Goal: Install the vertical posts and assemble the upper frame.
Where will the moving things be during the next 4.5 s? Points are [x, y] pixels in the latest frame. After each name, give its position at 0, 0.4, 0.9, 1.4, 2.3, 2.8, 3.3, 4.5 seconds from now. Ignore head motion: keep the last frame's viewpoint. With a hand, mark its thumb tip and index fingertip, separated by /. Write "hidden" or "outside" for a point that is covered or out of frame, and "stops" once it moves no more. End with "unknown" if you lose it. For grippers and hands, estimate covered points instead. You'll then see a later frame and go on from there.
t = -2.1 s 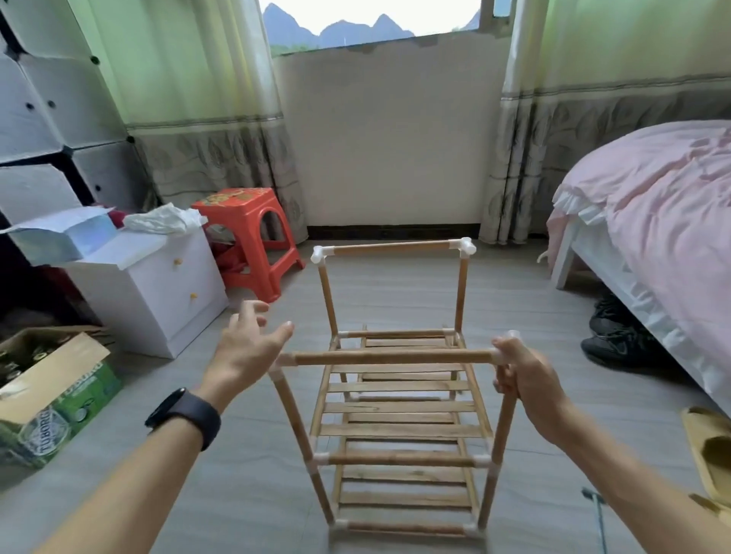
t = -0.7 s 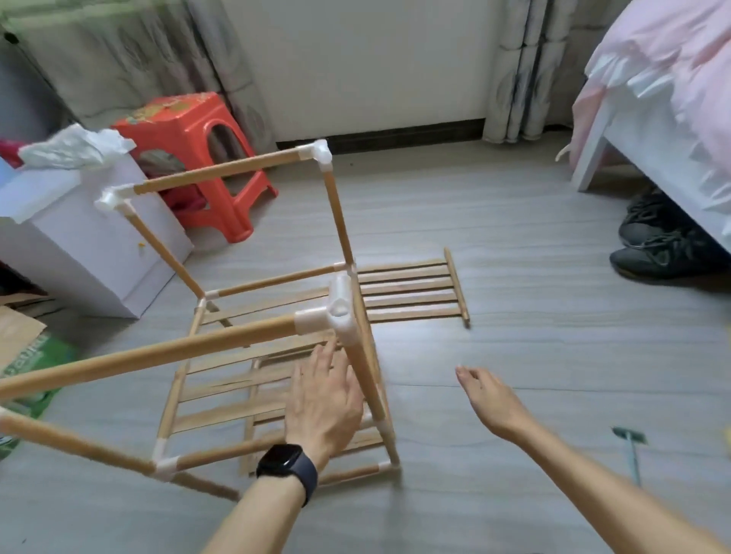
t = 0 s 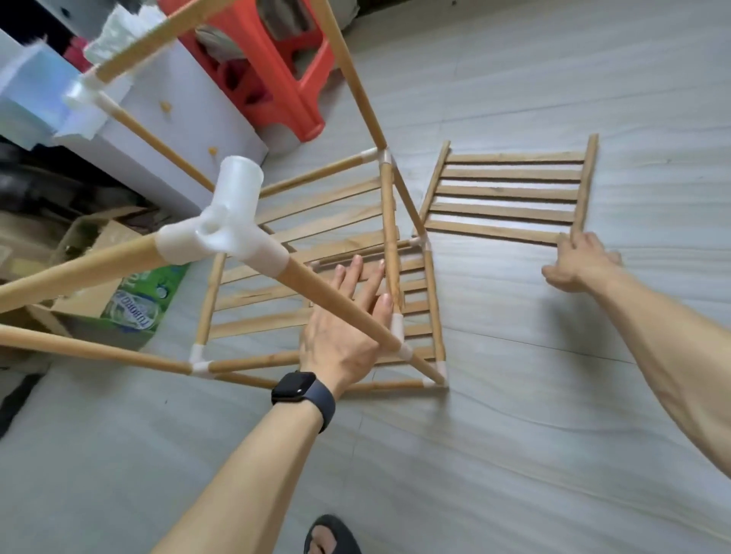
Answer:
wooden rack frame with white connectors: [303, 257] [306, 258] [293, 287] [296, 304] outside outside outside outside
slatted wooden shelf panel: [509, 194] [570, 218] [703, 326] [688, 390] hidden hidden outside [90, 346]
left hand: [386, 295]/[380, 258] [378, 294]/[377, 262] [377, 341]/[374, 313] [405, 392]/[400, 344] outside outside outside outside/[28, 486]
right hand: [550, 267]/[567, 237] [566, 323]/[584, 311] [605, 403]/[647, 402] [639, 465]/[647, 473] unknown

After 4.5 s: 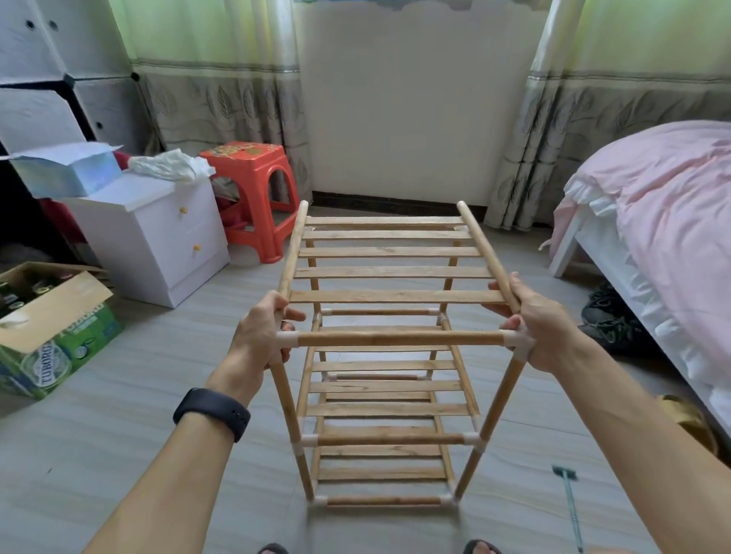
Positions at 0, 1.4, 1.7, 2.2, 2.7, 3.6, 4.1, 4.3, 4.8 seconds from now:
wooden rack frame with white connectors: [386, 394] [393, 392] [403, 379] [410, 389] [406, 390] [421, 384] [419, 385] [413, 388] [410, 382]
slatted wooden shelf panel: [397, 260] [408, 260] [410, 253] [416, 256] [420, 251] [436, 248] [431, 251] [422, 256] [418, 254]
left hand: [281, 297]/[305, 317] [307, 297]/[332, 319] [367, 308]/[394, 329] [417, 335]/[419, 348] [447, 342]/[448, 327] [495, 346]/[483, 329] [506, 337]/[490, 329] [508, 333]/[491, 330] [442, 341]/[435, 296]
right hand: [512, 272]/[483, 289] [397, 310]/[405, 294] [450, 280]/[479, 267] [445, 329]/[445, 336] [465, 322]/[471, 328] [510, 306]/[499, 318] [513, 307]/[503, 325] [513, 302]/[506, 323] [511, 299]/[498, 317]

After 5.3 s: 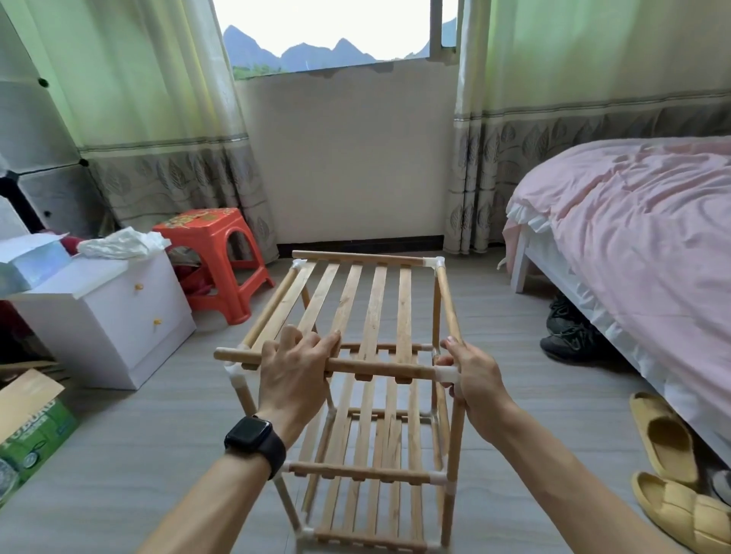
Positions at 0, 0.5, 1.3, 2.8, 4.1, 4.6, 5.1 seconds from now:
wooden rack frame with white connectors: [365, 428] [381, 428] [377, 419] [392, 444] [384, 448] [375, 419] [377, 417]
slatted wooden shelf panel: [356, 311] [355, 309] [361, 315] [418, 324] [390, 311] [376, 304] [380, 302]
left hand: [320, 362]/[334, 340] [343, 369]/[380, 328] [336, 367]/[345, 386] [302, 321]/[288, 311] [313, 367]/[318, 369] [400, 404]/[397, 395] [285, 361]/[311, 319]
right hand: [449, 336]/[433, 347] [474, 304]/[466, 325] [452, 323]/[439, 335] [367, 383]/[360, 369] [339, 383]/[360, 377] [424, 338]/[414, 337] [369, 376]/[386, 367]

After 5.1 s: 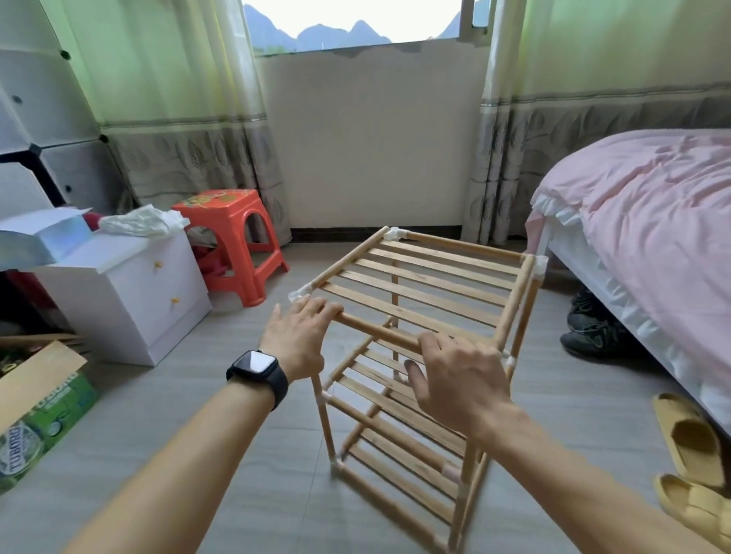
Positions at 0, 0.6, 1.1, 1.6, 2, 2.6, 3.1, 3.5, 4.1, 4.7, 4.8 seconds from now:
wooden rack frame with white connectors: [411, 406] [422, 405] [423, 406] [436, 404] [429, 400] [430, 408] [420, 418] [420, 417] [421, 419] [436, 420] [431, 409]
slatted wooden shelf panel: [417, 288] [420, 289] [419, 293] [427, 297] [444, 299] [439, 287] [429, 290] [428, 290] [427, 290] [437, 299] [439, 296]
left hand: [316, 344]/[343, 303] [360, 351]/[360, 323] [358, 345]/[355, 334] [468, 377]/[437, 368] [337, 301]/[331, 288] [396, 356]/[388, 342] [391, 347]/[376, 346] [377, 341]/[372, 345] [379, 349]/[373, 344] [413, 373]/[430, 339] [369, 316]/[378, 299]
right hand: [406, 363]/[422, 355] [474, 354]/[473, 319] [488, 342]/[482, 335] [545, 327]/[540, 279] [425, 386]/[428, 333] [437, 379]/[435, 339] [400, 351]/[398, 336] [404, 354]/[398, 336] [397, 355]/[390, 337] [491, 327]/[463, 331] [461, 335]/[456, 331]

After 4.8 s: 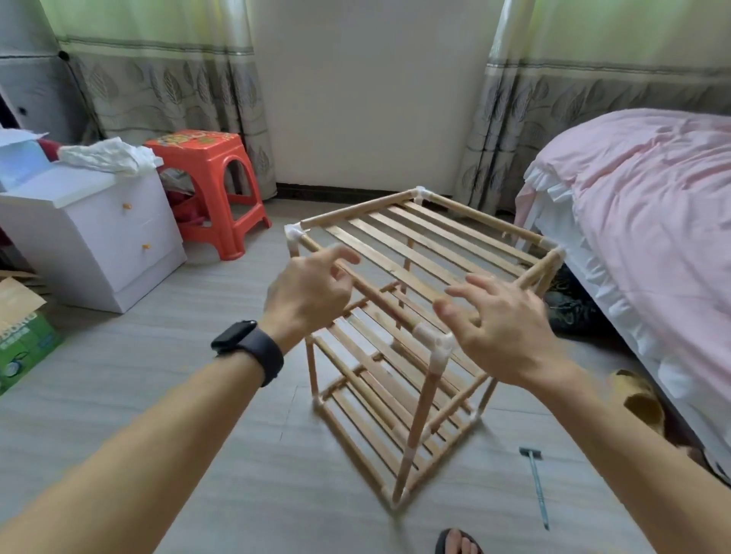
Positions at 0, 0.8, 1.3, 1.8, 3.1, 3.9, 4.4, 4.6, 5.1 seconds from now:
wooden rack frame with white connectors: [405, 366] [390, 371] [379, 371] [379, 374] [420, 367] [413, 368] [388, 348] [385, 351] [367, 354]
slatted wooden shelf panel: [425, 251] [405, 251] [389, 247] [390, 252] [424, 245] [423, 247] [404, 246] [399, 243] [370, 240]
left hand: [350, 268]/[361, 251] [311, 277]/[310, 306] [330, 297]/[328, 329] [347, 300]/[346, 321] [506, 334]/[485, 311] [475, 295]/[459, 280] [301, 252]/[287, 248] [297, 251]/[276, 253] [268, 271]/[270, 284]
right hand: [445, 292]/[439, 290] [399, 309]/[396, 302] [300, 349]/[345, 340] [334, 350]/[366, 344] [510, 333]/[509, 297] [521, 288]/[493, 305] [480, 289]/[476, 298] [480, 288]/[469, 291] [465, 268]/[452, 283]

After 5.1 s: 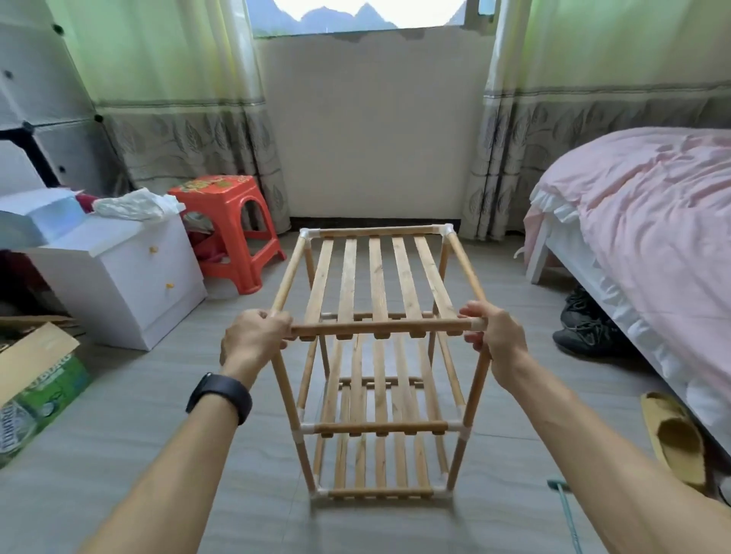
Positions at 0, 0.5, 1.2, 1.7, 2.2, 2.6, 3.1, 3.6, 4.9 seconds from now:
wooden rack frame with white connectors: [379, 388] [372, 402] [373, 406] [368, 399] [369, 396] [365, 408] [336, 401] [326, 403] [297, 422]
slatted wooden shelf panel: [377, 278] [368, 290] [369, 291] [366, 286] [370, 289] [362, 302] [318, 293] [303, 304] [279, 313]
left hand: [283, 312]/[285, 323] [273, 299]/[286, 317] [277, 310]/[261, 312] [332, 304]/[315, 282] [305, 287]/[296, 268] [452, 368]/[409, 315] [310, 373]/[335, 306] [425, 374]/[401, 327] [277, 435]/[322, 367]
right hand: [469, 300]/[458, 315] [461, 287]/[453, 308] [465, 308]/[472, 310] [415, 294]/[437, 259] [454, 326]/[444, 332] [467, 329]/[463, 341] [462, 300]/[451, 321] [436, 314]/[423, 356] [374, 315]/[392, 288]

